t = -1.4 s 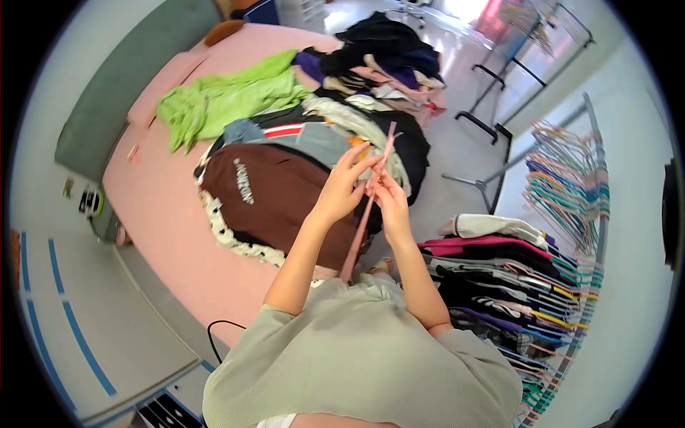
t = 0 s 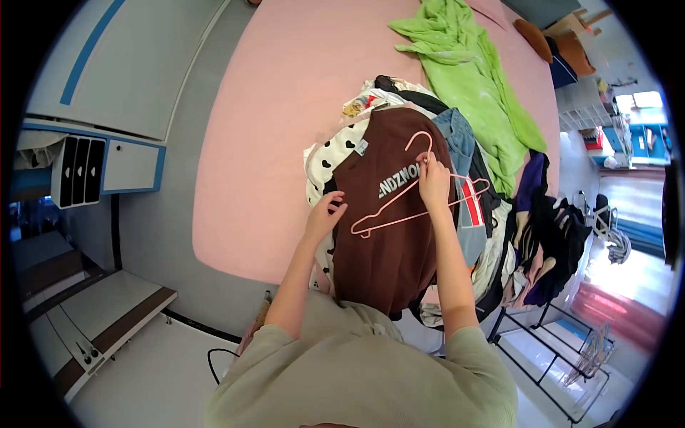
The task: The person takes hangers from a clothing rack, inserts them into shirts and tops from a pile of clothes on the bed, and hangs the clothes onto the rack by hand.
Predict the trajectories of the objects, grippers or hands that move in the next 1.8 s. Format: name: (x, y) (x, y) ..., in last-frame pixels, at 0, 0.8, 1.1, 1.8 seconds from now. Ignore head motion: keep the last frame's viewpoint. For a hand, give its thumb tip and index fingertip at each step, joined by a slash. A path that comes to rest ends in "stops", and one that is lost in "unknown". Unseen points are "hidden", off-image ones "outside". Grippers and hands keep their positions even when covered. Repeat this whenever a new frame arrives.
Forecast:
pink plastic hanger: (422, 195) (413, 155) (419, 174) (500, 318)
brown sweatshirt with white lettering: (387, 219) (383, 217) (382, 225) (415, 298)
left hand: (344, 207)/(342, 194) (342, 174)/(339, 176) (338, 178)/(328, 182) (421, 297)/(422, 302)
right hand: (422, 161)/(421, 159) (394, 127)/(401, 118) (426, 146)/(434, 148) (539, 311)/(530, 319)

